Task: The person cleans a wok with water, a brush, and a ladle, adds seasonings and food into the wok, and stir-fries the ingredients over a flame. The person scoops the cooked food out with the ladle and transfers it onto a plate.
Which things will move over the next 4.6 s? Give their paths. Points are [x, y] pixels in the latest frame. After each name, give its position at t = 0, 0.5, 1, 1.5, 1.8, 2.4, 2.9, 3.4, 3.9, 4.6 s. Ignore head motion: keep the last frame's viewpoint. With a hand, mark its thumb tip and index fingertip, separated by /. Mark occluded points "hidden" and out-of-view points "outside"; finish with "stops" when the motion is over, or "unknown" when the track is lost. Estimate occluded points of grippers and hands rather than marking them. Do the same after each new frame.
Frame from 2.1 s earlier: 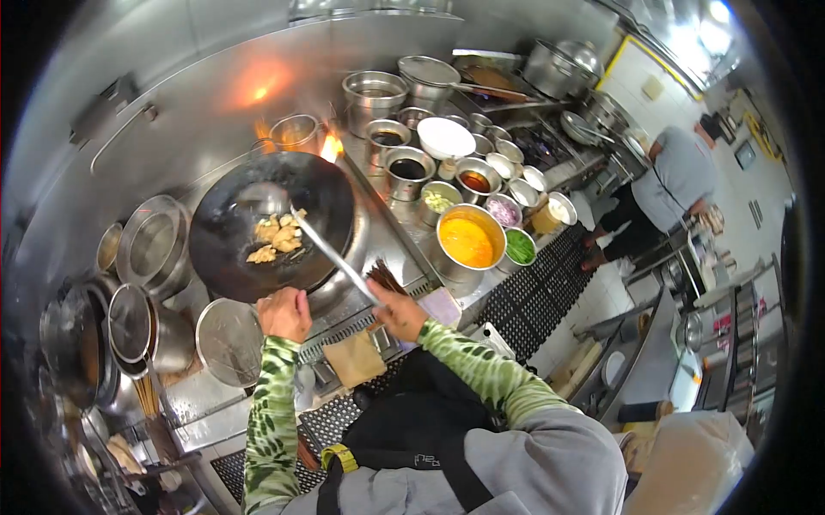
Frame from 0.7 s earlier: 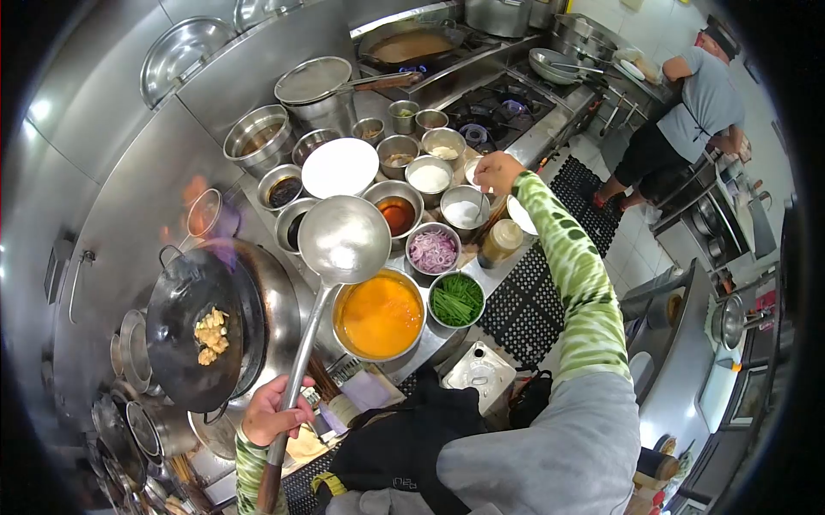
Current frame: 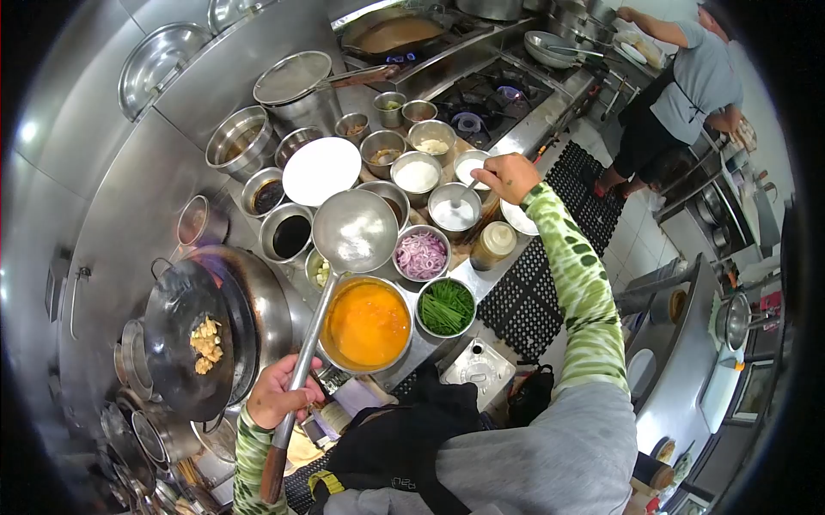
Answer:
long steel ladle with wooden handle: [322, 309] [333, 292] [342, 280] [331, 270] [327, 270] [361, 247] [384, 224] [384, 213] [388, 211] [339, 230]
small metal spoon: [465, 192] [459, 197] [477, 184] [429, 158] [424, 162] [493, 155] [484, 171] [482, 170] [488, 160] [441, 140]
left hand: [313, 394]/[317, 364] [323, 375]/[325, 346] [330, 355]/[336, 330] [321, 341]/[328, 318] [320, 339]/[326, 316] [349, 307]/[356, 291] [374, 278]/[377, 265] [378, 259]/[379, 248] [380, 254]/[385, 244] [334, 294]/[338, 277]
right hand: [475, 175]/[490, 180] [474, 178]/[484, 186] [510, 165]/[512, 183] [446, 141]/[454, 151] [445, 144]/[451, 157] [516, 142]/[521, 158] [506, 164]/[511, 180] [498, 171]/[507, 187] [530, 161]/[524, 178] [455, 140]/[463, 146]

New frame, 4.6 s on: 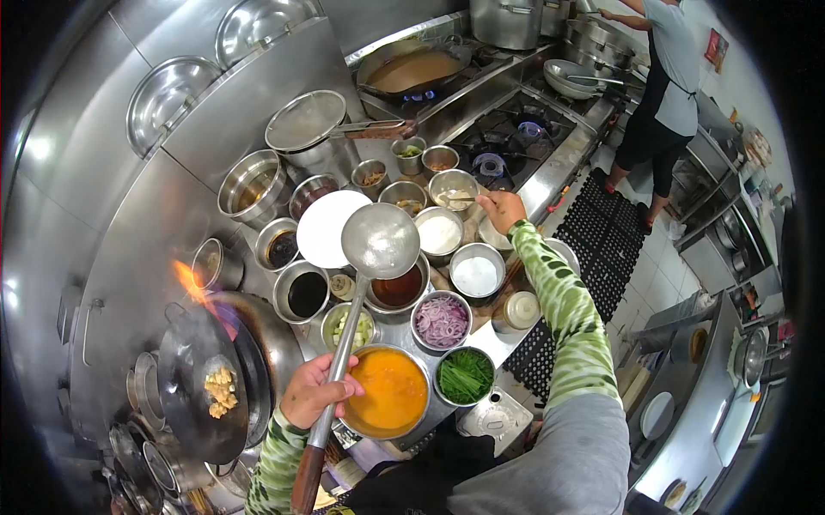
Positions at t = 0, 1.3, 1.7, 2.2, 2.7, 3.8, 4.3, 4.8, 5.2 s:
long steel ladle with wooden handle: [355, 315] [250, 388] [221, 433] [212, 437] [221, 472] [222, 457] [203, 455] [216, 466] [224, 441]
small metal spoon: [464, 197] [382, 428] hidden hidden hidden hidden hidden hidden hidden
left hand: [349, 385]/[354, 363] [280, 427]/[279, 396] [227, 476]/[218, 469] [230, 478]/[228, 477] [231, 475]/[231, 478] [233, 477]/[232, 480] [231, 477]/[231, 479] [232, 475]/[233, 477] [236, 469]/[236, 472]
right hand: [478, 198]/[487, 203] [341, 487]/[328, 446] [266, 467]/[249, 434] [248, 470]/[235, 438] [238, 484]/[235, 469] [250, 479]/[244, 457] [246, 487]/[230, 458] [283, 501]/[250, 485] [295, 490]/[273, 469]

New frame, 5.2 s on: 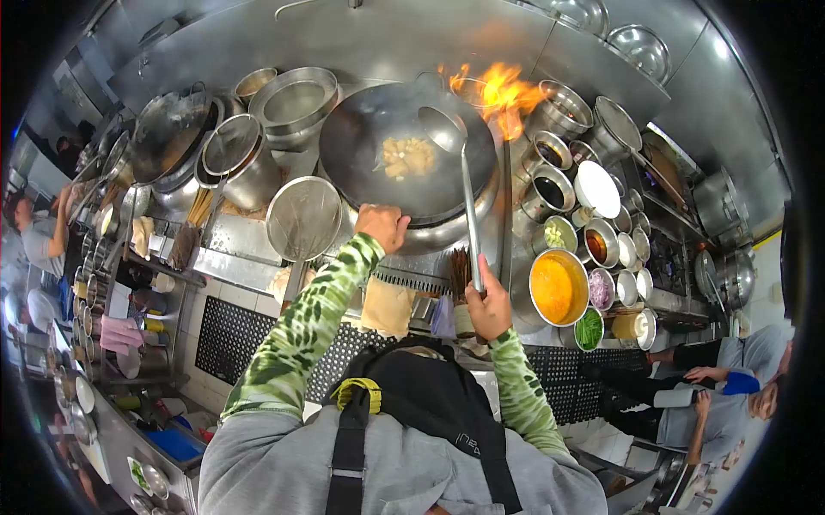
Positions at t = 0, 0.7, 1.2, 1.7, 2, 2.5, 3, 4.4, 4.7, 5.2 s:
long steel ladle with wooden handle: [468, 196] [464, 186] [494, 207] [528, 314] [520, 281] [311, 115] [300, 96] [657, 392] [652, 372] [647, 368]
left hand: [409, 223]/[397, 225] [413, 223]/[401, 224] [410, 359]/[413, 354] [436, 356]/[436, 347] [397, 361]/[397, 349] [330, 369]/[323, 359] [329, 361]/[325, 351] [554, 404]/[560, 396] [611, 380]/[624, 360] [620, 367]/[639, 337]
right hand: [472, 291]/[483, 257] [465, 279]/[475, 247] [506, 346]/[516, 300] [515, 407]/[522, 358] [515, 376]/[522, 321] [324, 151]/[331, 127] [321, 108]/[320, 105] [619, 426]/[631, 416] [618, 406]/[636, 399] [613, 400]/[629, 395]

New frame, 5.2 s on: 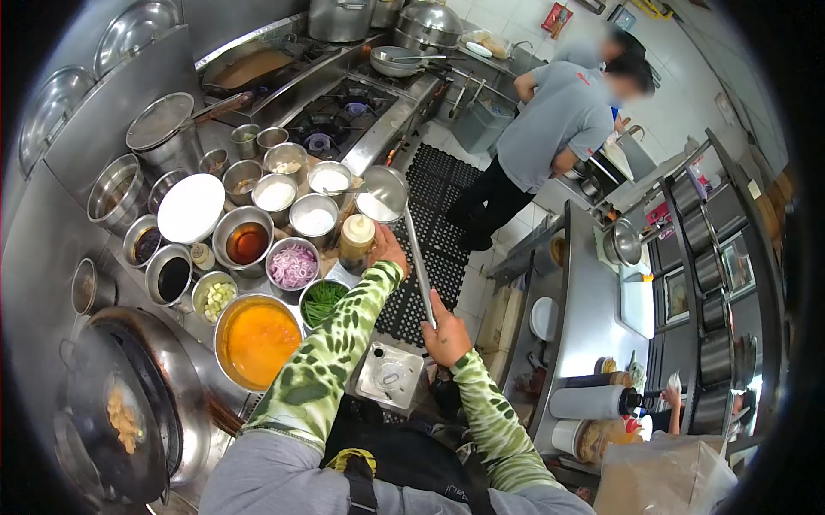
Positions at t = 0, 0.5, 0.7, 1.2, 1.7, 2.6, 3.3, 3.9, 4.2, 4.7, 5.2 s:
long steel ladle with wooden handle: [416, 251] [418, 249] [418, 250] [433, 262] [361, 305] [145, 472] [150, 472] [145, 485] [145, 488] [142, 464] [135, 465]
white cloth: hidden hidden hidden hidden hidden outside outside [176, 504] [167, 488] [170, 481] [172, 468]
left hand: [403, 267]/[379, 224] [401, 265]/[379, 224] [401, 266]/[378, 224] [393, 371]/[391, 342] [237, 514]/[218, 508] outside outside [156, 514]/[164, 500] [149, 489]/[157, 485] [155, 485]/[157, 481] [157, 469]/[160, 467]
right hand: [427, 325]/[437, 291] [430, 320]/[438, 290] [432, 320]/[439, 291] [456, 311]/[447, 290] [435, 381]/[416, 335] [196, 491]/[171, 464] [199, 492]/[174, 467] [205, 499]/[174, 479] [213, 508]/[180, 489] [198, 488]/[170, 463] [184, 465]/[153, 458]

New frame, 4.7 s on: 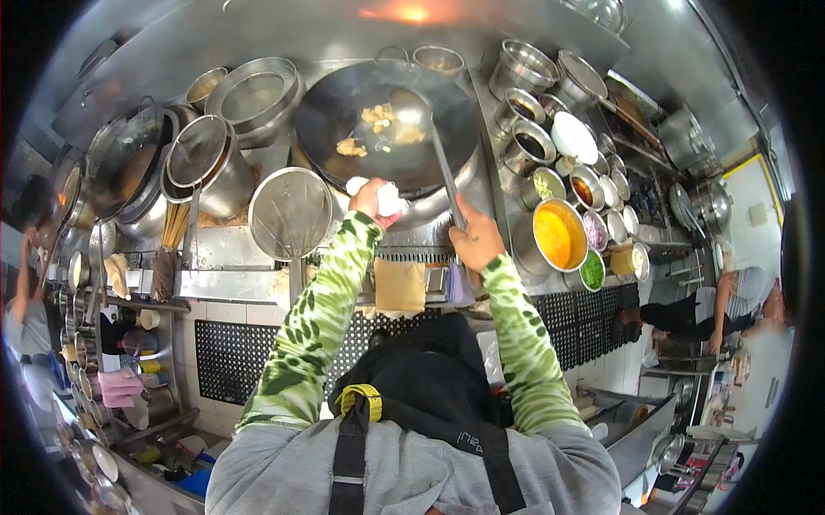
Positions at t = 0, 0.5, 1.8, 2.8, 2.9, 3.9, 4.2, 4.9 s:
long steel ladle with wooden handle: [442, 161] [411, 152] [442, 151] [458, 141] [465, 138] [484, 209] [468, 163] [456, 159]
large black wok: [385, 127] [390, 131] [385, 159] [386, 130] [385, 131] [389, 155] stops
white cloth: [383, 197] [385, 197] [392, 268] [389, 201] [389, 198] [404, 218] [404, 260] [396, 258]
left hand: [382, 179]/[385, 182] [384, 179]/[390, 183] [395, 235]/[403, 238] [388, 184]/[392, 186] [389, 181]/[393, 184] [401, 198]/[409, 203] [405, 240]/[411, 235] [398, 238]/[407, 241]
right hand: [459, 228]/[465, 193] [456, 209]/[444, 173] [506, 230]/[498, 195] [480, 223]/[481, 185] [472, 209]/[478, 176] [579, 285]/[559, 246] [523, 237]/[513, 197] [518, 237]/[506, 199]

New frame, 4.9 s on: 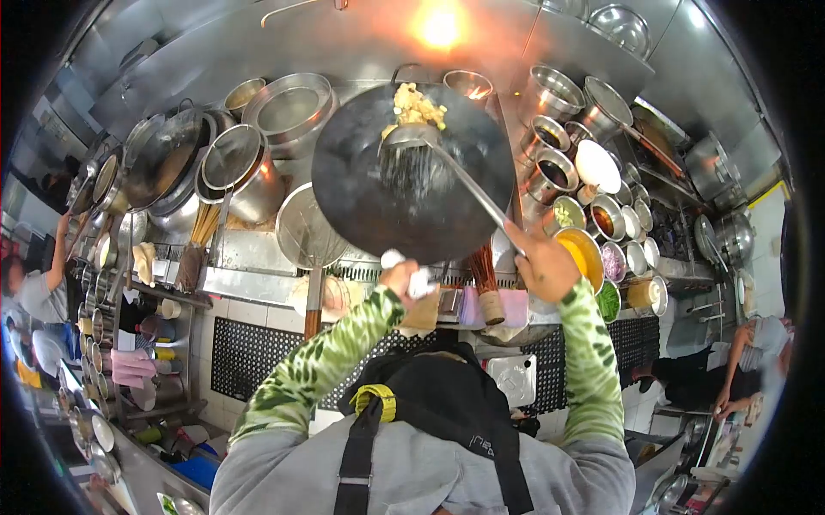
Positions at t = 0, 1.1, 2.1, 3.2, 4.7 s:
long steel ladle with wooden handle: [469, 183] [492, 167] [305, 127] [297, 112] [479, 103]
large black wok: [412, 174] [406, 155] [389, 143] [389, 143] [405, 150]
white cloth: [411, 276] [412, 215] [398, 258] [329, 323] [408, 215]
left hand: [415, 257]/[424, 260] [413, 198]/[418, 202] [401, 240]/[417, 255] [334, 317]/[351, 308] [412, 200]/[415, 204]
right hand: [525, 262]/[515, 224] [520, 290]/[533, 241] [331, 165]/[338, 133] [304, 133]/[309, 121] [503, 131]/[498, 126]

